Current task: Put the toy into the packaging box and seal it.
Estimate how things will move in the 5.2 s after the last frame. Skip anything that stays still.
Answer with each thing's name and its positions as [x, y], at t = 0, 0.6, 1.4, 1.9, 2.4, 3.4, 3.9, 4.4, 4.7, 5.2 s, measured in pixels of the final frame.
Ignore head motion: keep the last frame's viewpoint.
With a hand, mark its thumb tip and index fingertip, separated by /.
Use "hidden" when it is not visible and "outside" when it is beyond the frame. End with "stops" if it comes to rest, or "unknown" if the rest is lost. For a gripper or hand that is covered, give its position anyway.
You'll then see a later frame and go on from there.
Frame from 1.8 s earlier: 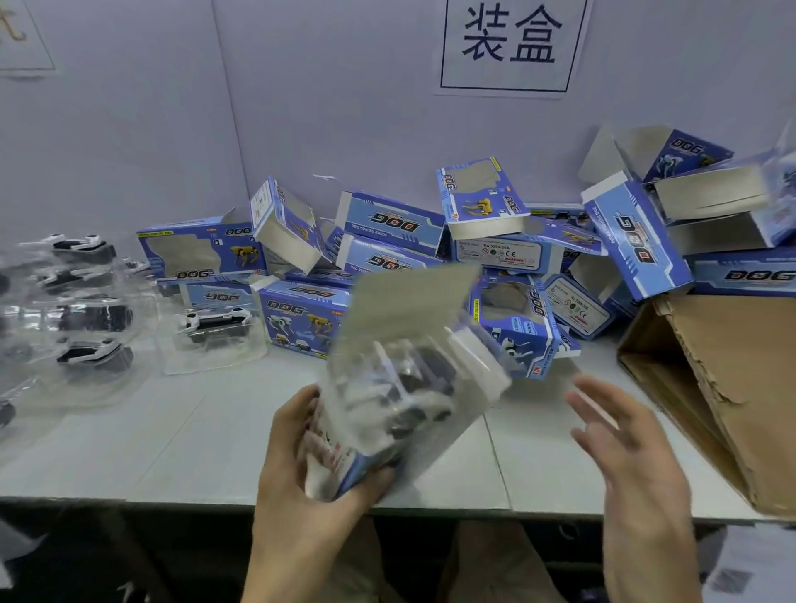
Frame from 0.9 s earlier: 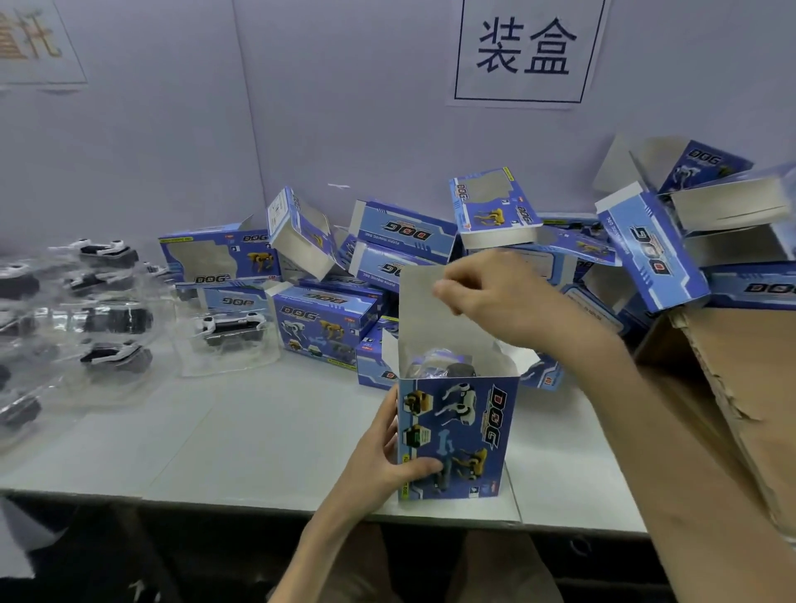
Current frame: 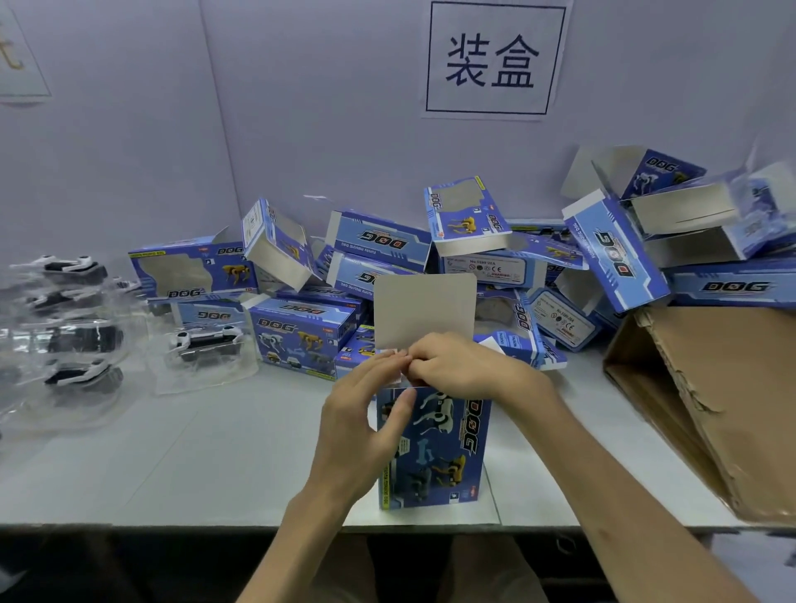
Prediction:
blue DOG toy box: [433, 438] [442, 431] [443, 435] [441, 435] [435, 438] [434, 437] [434, 437] [420, 418] stops
left hand: [416, 388]/[412, 352] [502, 415]/[463, 347] [502, 417]/[444, 364] [498, 422]/[458, 347] [491, 438]/[456, 357] [478, 429]/[455, 358] [476, 418]/[462, 345] [423, 385]/[453, 341] [422, 387]/[445, 351] [400, 423]/[417, 395]
right hand: [409, 363]/[417, 386] [495, 345]/[507, 330] [495, 353]/[460, 363] [492, 321]/[476, 319] [364, 217]/[379, 267] [360, 271]/[420, 288] [368, 273]/[420, 298] [409, 292]/[399, 298] [401, 336]/[374, 321] [406, 357]/[377, 340]

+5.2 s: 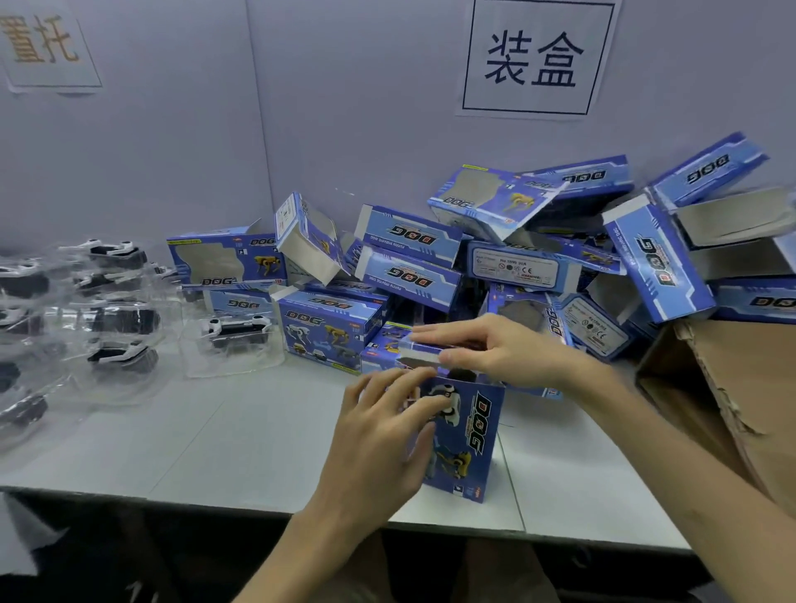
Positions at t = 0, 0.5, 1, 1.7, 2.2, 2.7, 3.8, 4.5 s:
blue DOG toy box: [450, 425] [448, 427] [460, 419] [460, 419] [458, 418] [454, 422] [457, 414] [466, 410]
left hand: [430, 423]/[448, 396] [425, 426]/[448, 404] [458, 412]/[470, 372] [437, 381]/[458, 352] [427, 374]/[445, 356] [421, 373]/[441, 359] [423, 368]/[434, 358] [444, 446]/[439, 359]
right hand: [437, 356]/[409, 338] [439, 365]/[403, 346] [468, 366]/[463, 363] [474, 395]/[475, 375] [468, 385]/[463, 367] [471, 386]/[465, 372] [483, 375]/[467, 361] [542, 361]/[503, 373]

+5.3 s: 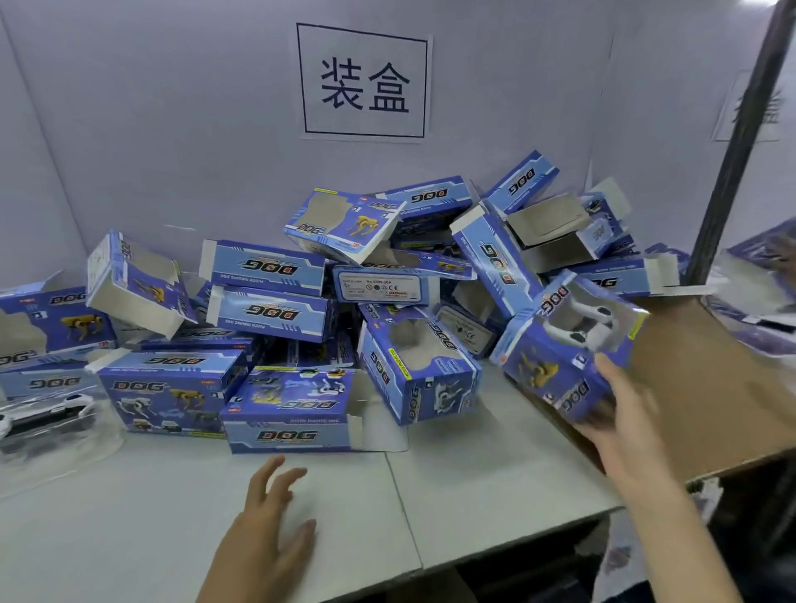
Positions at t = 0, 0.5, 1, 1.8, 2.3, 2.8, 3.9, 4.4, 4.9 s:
blue DOG toy box: [419, 362] [419, 362] [396, 365] [300, 410] [282, 445] [263, 483] [225, 506] [212, 475] [204, 456]
left hand: [317, 517]/[308, 472] [314, 525]/[314, 485] [314, 521]/[316, 494] [257, 480]/[263, 444] unknown
right hand: [595, 356]/[596, 355] [611, 374]/[607, 363] [448, 374]/[439, 376] [350, 545]/[377, 445] unknown

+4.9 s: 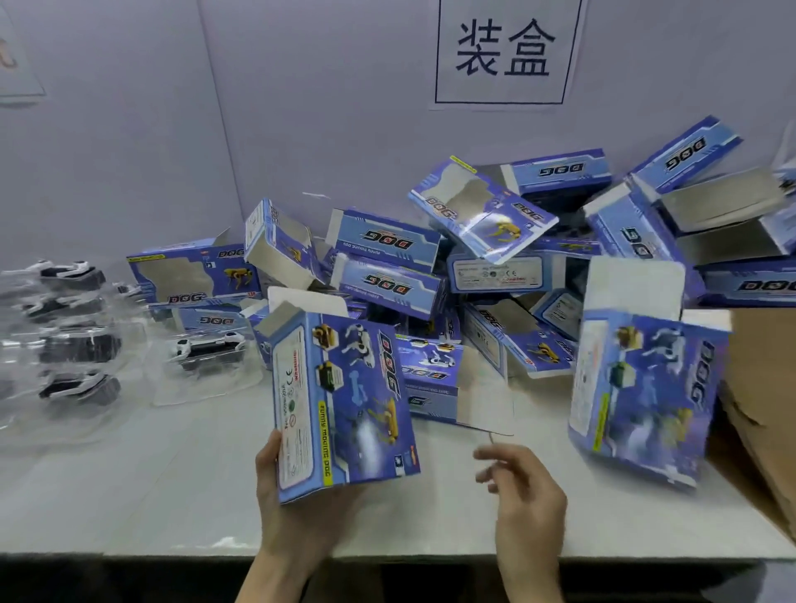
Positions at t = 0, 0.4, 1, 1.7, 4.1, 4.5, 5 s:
blue DOG toy box: [342, 400] [343, 400] [343, 400] [152, 382] hidden hidden hidden
left hand: [276, 434]/[320, 400] [288, 435]/[331, 405] [299, 438]/[336, 404] [137, 416]/[120, 412] unknown
right hand: [496, 467]/[478, 451] [656, 527]/[684, 510] [583, 461]/[584, 439] [423, 403]/[412, 388] unknown

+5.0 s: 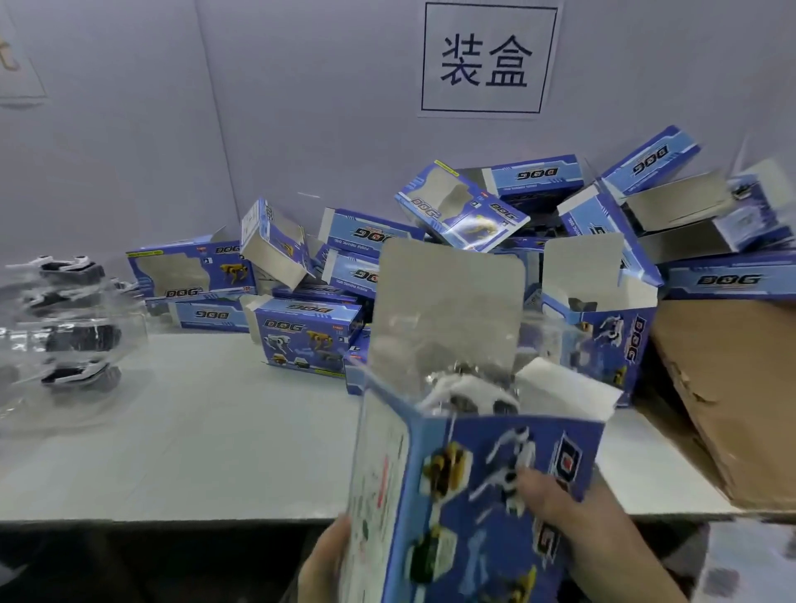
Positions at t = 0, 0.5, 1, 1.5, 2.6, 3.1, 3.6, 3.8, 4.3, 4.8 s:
blue DOG toy box: hidden [407, 405] [409, 410] [415, 421] [418, 420] [419, 422] [418, 424] [419, 426] [419, 425] [418, 419]
blue DOG toy box: [599, 333] [595, 341] [575, 334] [572, 318] stops

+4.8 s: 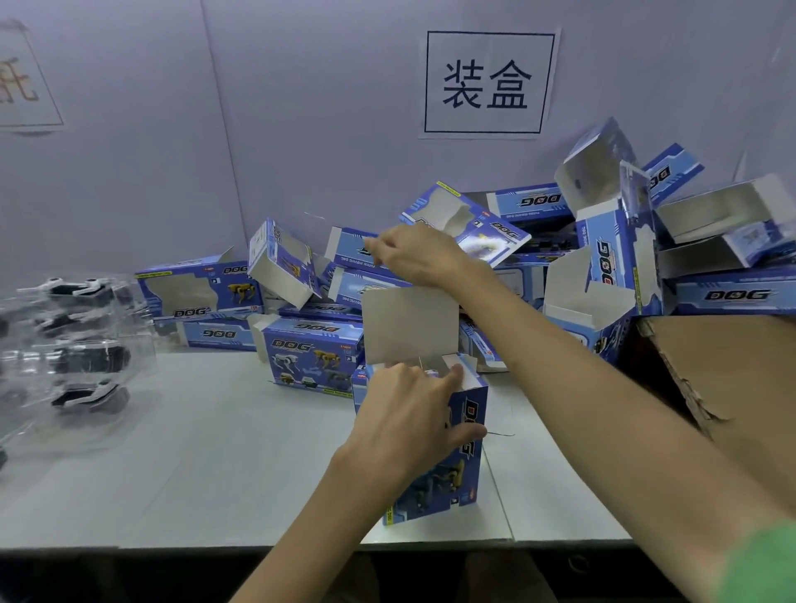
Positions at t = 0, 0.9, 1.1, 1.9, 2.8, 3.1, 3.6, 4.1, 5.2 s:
left hand: [487, 420]/[460, 356] [493, 435]/[467, 364] [491, 435]/[465, 365] [470, 420]/[456, 372] [443, 462]/[449, 454] [443, 468]/[450, 461] [442, 467]/[446, 459] [443, 457]/[448, 451] [439, 417]/[446, 414]
right hand: [369, 237]/[384, 266] [367, 254]/[404, 295] [366, 271]/[414, 306] [393, 369]/[365, 363] [407, 380]/[380, 368] [405, 383]/[381, 374] [400, 378]/[381, 376] [453, 373]/[438, 367] [464, 403]/[450, 377]

